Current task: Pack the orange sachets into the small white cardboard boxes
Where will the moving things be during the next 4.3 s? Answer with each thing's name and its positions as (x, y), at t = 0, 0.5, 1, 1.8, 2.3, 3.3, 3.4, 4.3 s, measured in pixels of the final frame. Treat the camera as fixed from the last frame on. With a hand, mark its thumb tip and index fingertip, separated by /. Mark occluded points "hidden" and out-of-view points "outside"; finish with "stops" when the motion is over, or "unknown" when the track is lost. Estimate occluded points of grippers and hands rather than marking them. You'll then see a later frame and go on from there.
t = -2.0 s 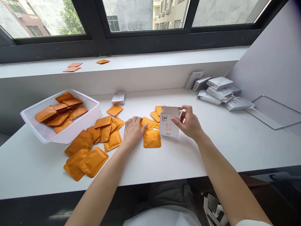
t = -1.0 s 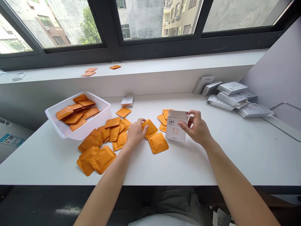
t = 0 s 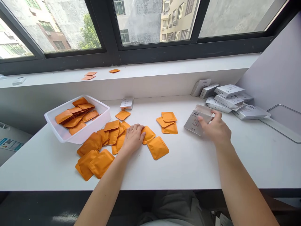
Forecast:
small white cardboard box: (189, 122) (200, 116) (210, 108) (188, 119) stops
orange sachet: (113, 136) (113, 136) (113, 136) (113, 136) (113, 136) (115, 130) (115, 130) (51, 117)
left hand: (144, 132)/(145, 128) (126, 117)/(124, 116) (122, 117)/(123, 117) (103, 129)/(105, 126) (110, 124)/(108, 128) (117, 135)/(112, 132) (116, 135)/(113, 135) (34, 118)/(22, 114)

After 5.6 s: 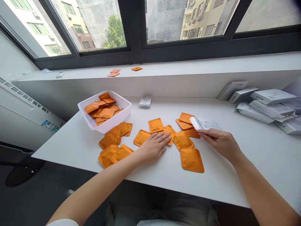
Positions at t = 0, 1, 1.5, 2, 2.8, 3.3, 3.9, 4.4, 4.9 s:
small white cardboard box: (206, 125) (204, 121) (221, 124) stops
orange sachet: (142, 138) (154, 138) stops
orange sachet: (156, 125) (151, 122) (168, 131) (191, 122) (205, 118) (219, 115) (225, 129) (217, 134) (215, 138)
orange sachet: hidden (157, 134) (157, 134) (156, 132) (169, 125) (169, 136) (167, 144) (154, 151) (157, 156)
orange sachet: (169, 134) (172, 141) (172, 141) (172, 141) (172, 141) (172, 141) (172, 141) (164, 132) (161, 129)
left hand: (166, 149)/(171, 139) (150, 127)/(150, 133) (165, 134)/(165, 139) (158, 139)/(154, 126) (171, 135)/(165, 114) (168, 145)/(168, 130) (171, 149)/(169, 135) (163, 138)/(159, 134) (166, 140)/(165, 142)
right hand: (201, 135)/(197, 134) (196, 123)/(202, 133) (189, 126)/(183, 125) (198, 119)/(197, 123) (214, 115)/(208, 120) (230, 113)/(225, 120) (230, 115)/(228, 123) (219, 115)/(215, 127) (213, 121)/(212, 128)

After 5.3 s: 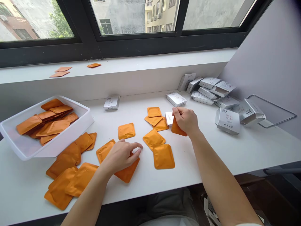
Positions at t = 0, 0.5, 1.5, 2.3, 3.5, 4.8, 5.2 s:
small white cardboard box: (169, 118) (169, 118) (190, 117) stops
orange sachet: (164, 156) (164, 156) (164, 156) (164, 156) (165, 155) (169, 153) (169, 154)
orange sachet: (178, 127) (179, 132) (179, 135) (178, 136) (179, 133) (183, 139) (191, 165)
orange sachet: (128, 171) (131, 176) (132, 176) (132, 177) (136, 184) (137, 185) (137, 187)
left hand: (140, 149)/(142, 149) (144, 155)/(148, 152) (145, 155)/(149, 151) (146, 156)/(150, 152) (150, 165)/(154, 163) (152, 167)/(158, 162) (152, 166)/(158, 162)
right hand: (174, 108)/(174, 118) (171, 116)/(168, 117) (166, 119)/(168, 120) (164, 120)/(165, 122) (168, 115)/(169, 119) (167, 123)/(167, 126) (172, 141)/(170, 136)

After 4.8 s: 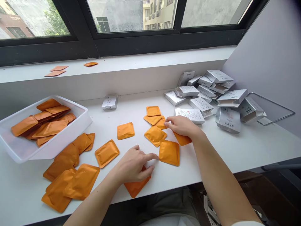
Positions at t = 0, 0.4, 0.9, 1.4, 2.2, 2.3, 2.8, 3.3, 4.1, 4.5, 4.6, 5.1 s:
orange sachet: (169, 153) (169, 153) (171, 147) (172, 143) (176, 147) (178, 148) (177, 147) (184, 138) (179, 137) (149, 119) (144, 120) (144, 120)
orange sachet: (155, 136) (155, 136) (155, 136) (155, 136) (155, 136) (155, 135) (156, 129) stops
orange sachet: (182, 138) (192, 164) (195, 184) (191, 173) (195, 178) (196, 180) (195, 179) (199, 160) (193, 158) (176, 148) (169, 147) (137, 132)
orange sachet: (137, 186) (137, 187) (137, 186) (137, 187) (139, 179) (141, 176) (142, 176) (142, 176) (141, 177) (140, 176) (141, 175) (130, 160)
left hand: (151, 166)/(158, 161) (152, 166)/(158, 161) (152, 165)/(157, 158) (153, 165)/(157, 158) (150, 154)/(150, 147) (152, 152)/(153, 145) (152, 151)/(153, 141) (151, 153)/(153, 142) (152, 154)/(153, 142) (150, 151)/(153, 146) (152, 152)/(154, 148) (132, 133)/(129, 145)
right hand: (166, 122)/(167, 125) (171, 140)/(169, 135) (177, 157)/(174, 149) (180, 149)/(179, 150) (186, 151)/(184, 152) (187, 153)/(185, 154) (185, 153)/(184, 153) (199, 143)/(195, 139) (195, 140)/(189, 135) (167, 130)/(167, 124) (159, 129)/(160, 128) (141, 125)/(140, 126)

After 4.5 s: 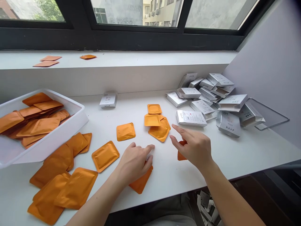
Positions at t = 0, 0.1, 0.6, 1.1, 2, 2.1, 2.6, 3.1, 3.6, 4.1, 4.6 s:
small white cardboard box: (191, 118) (191, 118) (191, 118) (191, 118) (191, 118) (191, 118) (191, 118) (186, 117) (181, 133) (191, 154) (198, 156)
orange sachet: (182, 153) (175, 152) (140, 135) (156, 118) (129, 155) (130, 153) (137, 136) (126, 130) (95, 135) (128, 195) (150, 202)
orange sachet: (142, 181) (144, 181) (133, 165) (134, 167) (126, 159) (127, 157) (136, 138) (124, 131) (94, 137) (127, 198) (149, 205)
left hand: (152, 155)/(155, 149) (155, 156)/(156, 151) (135, 135)/(131, 149) (137, 136)/(137, 142) (124, 129)/(125, 136) (123, 129)/(126, 135) (136, 137)/(137, 133) (124, 129)/(126, 123) (87, 137)/(86, 135) (132, 164)/(131, 174) (140, 174)/(142, 180)
right hand: (172, 132)/(172, 127) (164, 132)/(165, 131) (145, 128)/(143, 128) (161, 116)/(160, 116) (131, 155)/(130, 155) (132, 150)/(132, 151) (143, 135)/(141, 136) (177, 124)/(180, 111) (177, 141)/(179, 129) (185, 154)/(182, 135) outside/(150, 184)

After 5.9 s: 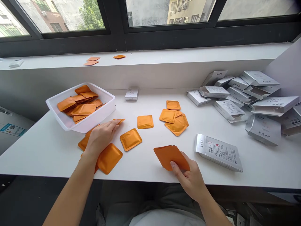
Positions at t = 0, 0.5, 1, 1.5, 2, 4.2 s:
orange sachet: (131, 139) (131, 139) (131, 139) (132, 138) (29, 107) hidden
orange sachet: (145, 122) (145, 122) (145, 122) (145, 122) (145, 122) (175, 153)
orange sachet: (118, 121) (66, 110) (36, 94) hidden hidden hidden
left hand: (117, 126)/(119, 121) (39, 106)/(45, 101) (25, 93)/(23, 88) (135, 149)/(132, 137) (50, 120)/(48, 106) (166, 153)/(161, 149)
right hand: (172, 161)/(169, 161) (171, 162)/(169, 161) (171, 161)/(170, 162) (170, 161)/(170, 162) (171, 162)/(170, 164) (176, 160)/(172, 149)

